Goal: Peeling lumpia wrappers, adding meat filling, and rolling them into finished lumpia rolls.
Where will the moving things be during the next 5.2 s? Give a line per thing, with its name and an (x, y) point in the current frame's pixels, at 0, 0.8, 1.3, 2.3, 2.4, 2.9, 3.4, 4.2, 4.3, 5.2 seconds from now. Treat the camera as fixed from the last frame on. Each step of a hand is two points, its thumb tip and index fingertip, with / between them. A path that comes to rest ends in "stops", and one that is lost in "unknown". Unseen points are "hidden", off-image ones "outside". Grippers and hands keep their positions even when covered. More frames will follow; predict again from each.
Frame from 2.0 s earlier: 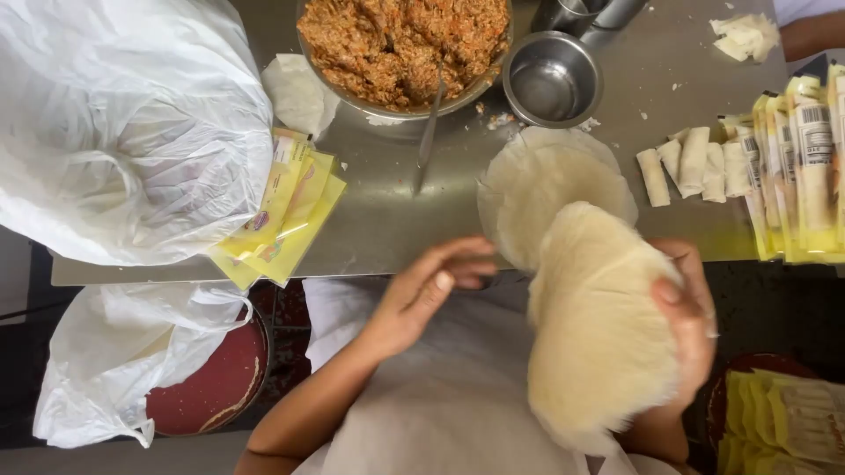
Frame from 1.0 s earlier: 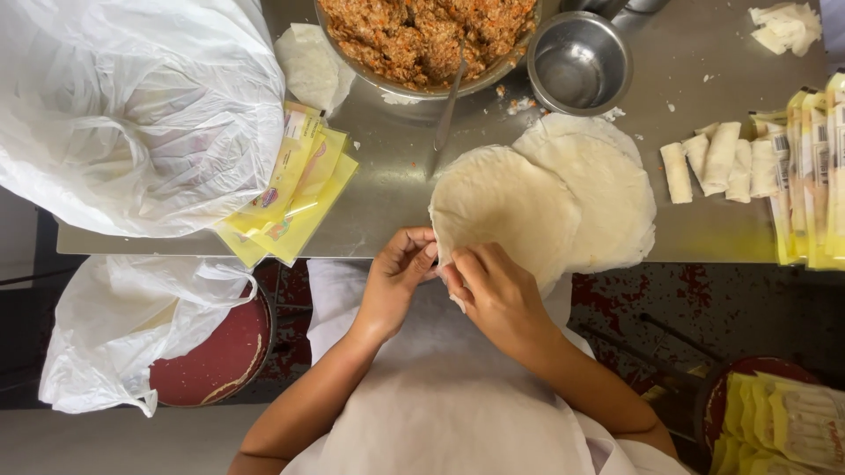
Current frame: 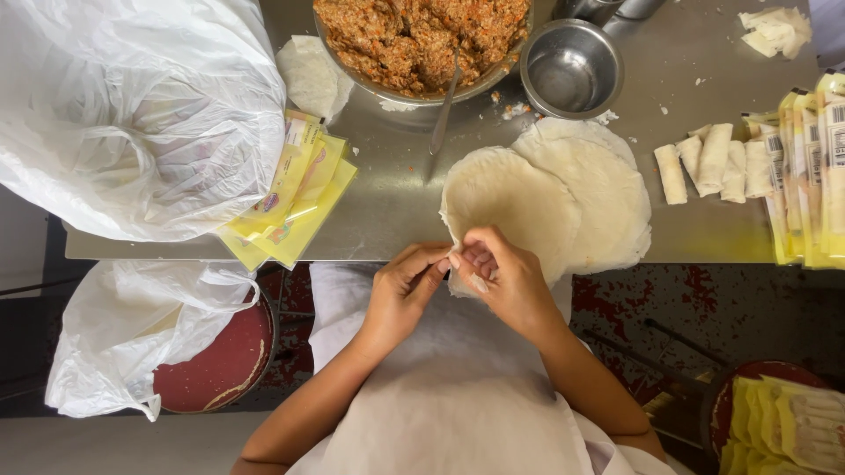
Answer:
thick stack of round lumpia wrappers: (510, 214) (510, 217) (490, 219) (473, 235) (480, 233) (492, 222) (504, 224) (526, 184) (376, 128) (132, 163)
thin layer of lumpia wrappers: hidden hidden hidden hidden hidden hidden (430, 228) (291, 326) (323, 352) (494, 206)
left hand: (449, 262)/(459, 254) (443, 248)/(443, 247) (439, 241)/(440, 219) (424, 256)/(432, 234) (424, 262)/(427, 221) (448, 254)/(455, 247) (390, 246)/(402, 245) (293, 320)/(301, 315) (322, 335)/(329, 318) (409, 228)/(439, 218)
right hand: (455, 260)/(461, 247) (494, 231)/(487, 230) (492, 247)/(502, 231) (548, 235)/(584, 166) (547, 217)/(549, 183) (480, 249)/(475, 244) (536, 235)/(539, 238) (519, 166)/(508, 146) (367, 98)/(364, 71) (509, 233)/(495, 206)

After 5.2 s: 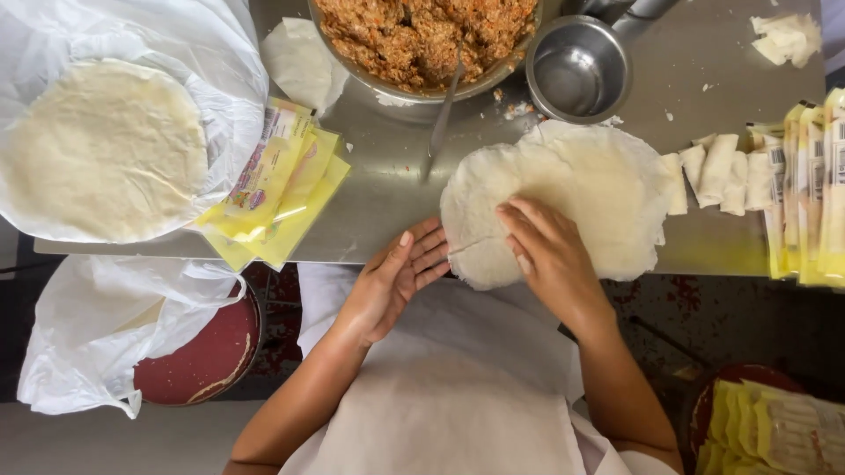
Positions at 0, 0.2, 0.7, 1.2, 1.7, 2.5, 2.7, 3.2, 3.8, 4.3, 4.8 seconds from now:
thin layer of lumpia wrappers: (495, 211) (501, 213) (509, 216) (525, 208) (493, 201) (493, 205) (500, 205) (492, 207) (487, 232) (473, 276) (469, 280)
left hand: (407, 232)/(437, 220) (417, 242)/(441, 226) (434, 234)/(439, 209) (462, 194)/(458, 178) (459, 256)/(463, 249) (455, 253)/(463, 251) (464, 261)/(468, 258) (460, 253)/(451, 235) (428, 253)/(453, 226) (463, 249)/(468, 231) (444, 231)/(453, 226)
right hand: (509, 238)/(496, 210) (479, 268)/(474, 243) (498, 279)/(486, 281) (541, 281)/(532, 280) (471, 260)/(477, 248) (472, 260)/(472, 250) (473, 255)/(472, 257) (476, 247)/(472, 243) (525, 213)/(518, 196) (485, 258)/(490, 230) (507, 226)/(500, 213)

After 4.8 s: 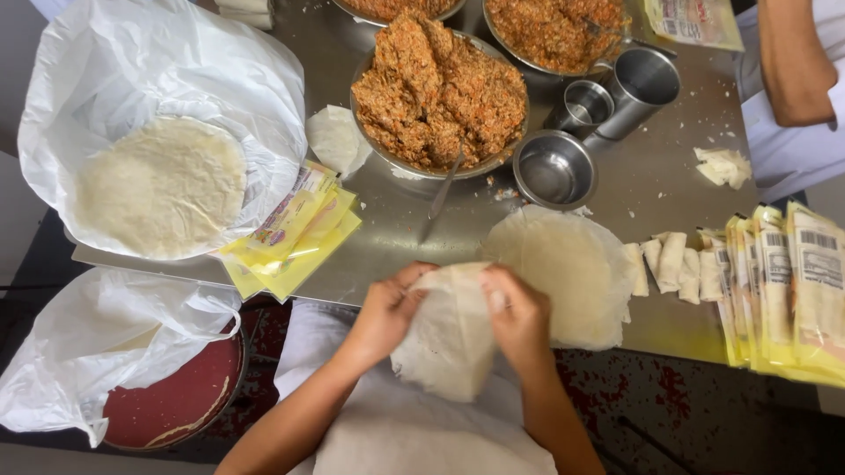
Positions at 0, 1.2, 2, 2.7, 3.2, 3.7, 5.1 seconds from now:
thick stack of round lumpia wrappers: (161, 186) (152, 179) (3, 153) (389, 292) (426, 321) (463, 318) (432, 278)
thin layer of lumpia wrappers: (449, 330) (514, 285) hidden hidden hidden hidden hidden
left hand: (432, 284)/(441, 281) (212, 191)/(188, 162) outside (346, 223)/(376, 254) (447, 243)/(465, 256) (454, 272)/(471, 303) (366, 291)/(378, 283)
right hand: (485, 283)/(481, 273) (567, 271)/(567, 252) (467, 277)/(458, 256) (386, 327)/(407, 262) (394, 333)/(409, 329) (433, 335)/(453, 356) (409, 347)/(399, 317)

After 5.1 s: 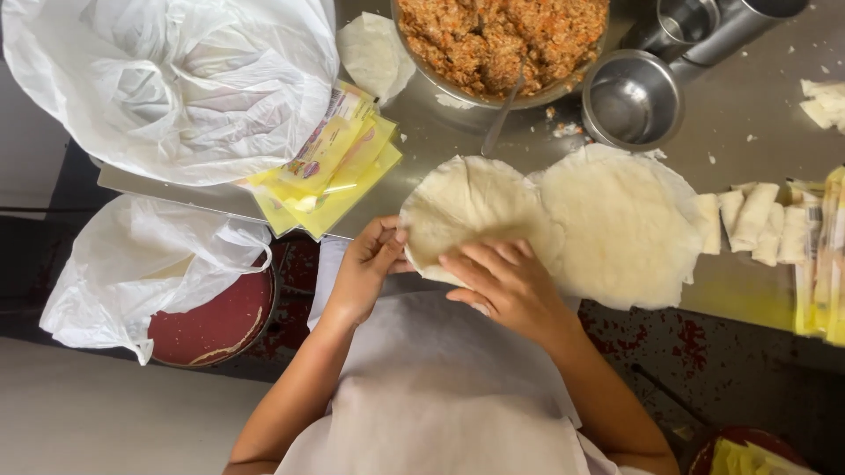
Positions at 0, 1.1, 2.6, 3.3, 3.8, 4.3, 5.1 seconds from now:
thick stack of round lumpia wrappers: (475, 215) (480, 210) (489, 207) (467, 223) (300, 179) (275, 97) (275, 97)
thin stack of lumpia wrappers: hidden hidden hidden hidden (215, 274) (261, 288) (465, 208)
left hand: (403, 227)/(415, 218) (425, 260)/(432, 258) (445, 246)/(448, 261) (415, 222)/(430, 205) (224, 259)/(236, 223) (228, 279)/(255, 271) (409, 269)/(413, 258)
right hand: (450, 288)/(442, 257) (458, 256)/(460, 254) (451, 253)/(459, 255) (496, 223)/(490, 205) (286, 109)/(258, 110) (284, 204)/(232, 132) (427, 280)/(427, 261)

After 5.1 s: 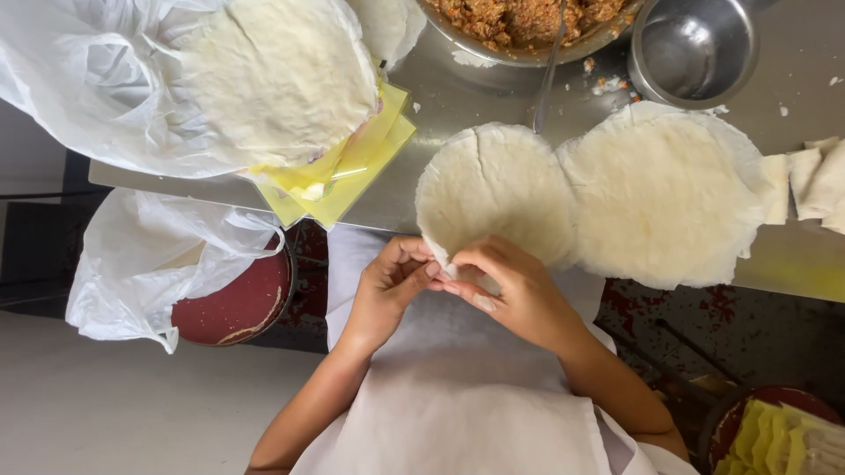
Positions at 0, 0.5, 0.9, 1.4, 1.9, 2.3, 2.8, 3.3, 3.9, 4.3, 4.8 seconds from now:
thin stack of lumpia wrappers: (495, 198) (501, 197) (501, 219) (505, 219) (482, 183) (474, 187) (476, 182) (478, 178) (479, 180) (473, 182) (468, 183)
single lumpia wrapper: hidden hidden hidden (686, 251) (644, 207) (651, 208) stops
left hand: (436, 267)/(438, 253) (448, 247)/(446, 222) (444, 255)/(470, 225) (455, 177)/(451, 172) (404, 166)/(414, 174) (412, 219)/(419, 226) (435, 246)/(444, 249) (445, 250)/(453, 256) (447, 250)/(455, 260) (442, 248)/(451, 254) (434, 228)/(433, 231)
right hand: (456, 281)/(455, 261) (488, 257)/(476, 244) (511, 207)/(522, 166) (675, 277)/(717, 227) (768, 215)/(715, 176) (738, 235)/(709, 204) (442, 248)/(440, 241) (452, 245)/(453, 242) (457, 240)/(454, 236) (462, 237)/(462, 229) (446, 233)/(452, 216)

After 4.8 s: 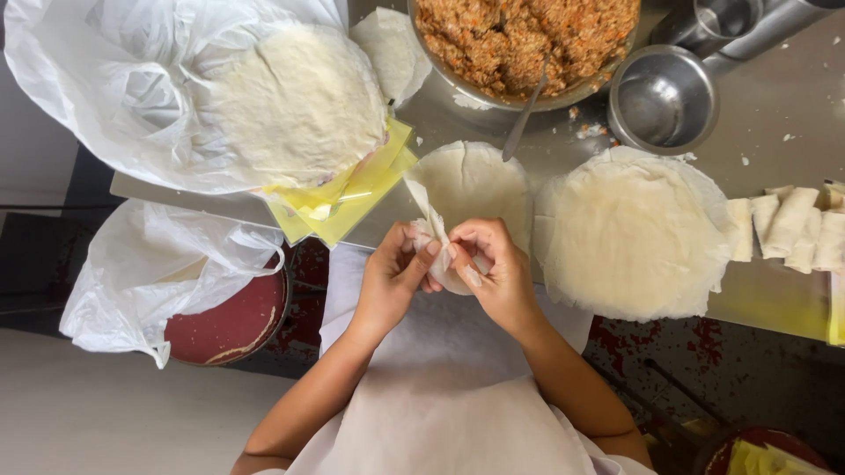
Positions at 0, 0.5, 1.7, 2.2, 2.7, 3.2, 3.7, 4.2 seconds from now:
thin stack of lumpia wrappers: (469, 205) (475, 207) (495, 233) (469, 212) (481, 198) (465, 220) (476, 243) (430, 232)
single lumpia wrapper: hidden hidden (662, 278) (619, 235) (639, 239) stops
left hand: (435, 244)/(434, 248) (425, 251)/(421, 241) (445, 193)/(435, 182) (392, 195)/(408, 209) (440, 252)/(447, 252) (419, 229)/(433, 212) (452, 241)/(450, 223) (428, 214)/(429, 217)
right hand: (446, 249)/(452, 234) (472, 240)/(469, 242) (751, 280)/(733, 258) (712, 236)/(670, 205) (465, 250)/(470, 237) (506, 233)/(498, 219) (488, 234)/(480, 222) (762, 372)/outside

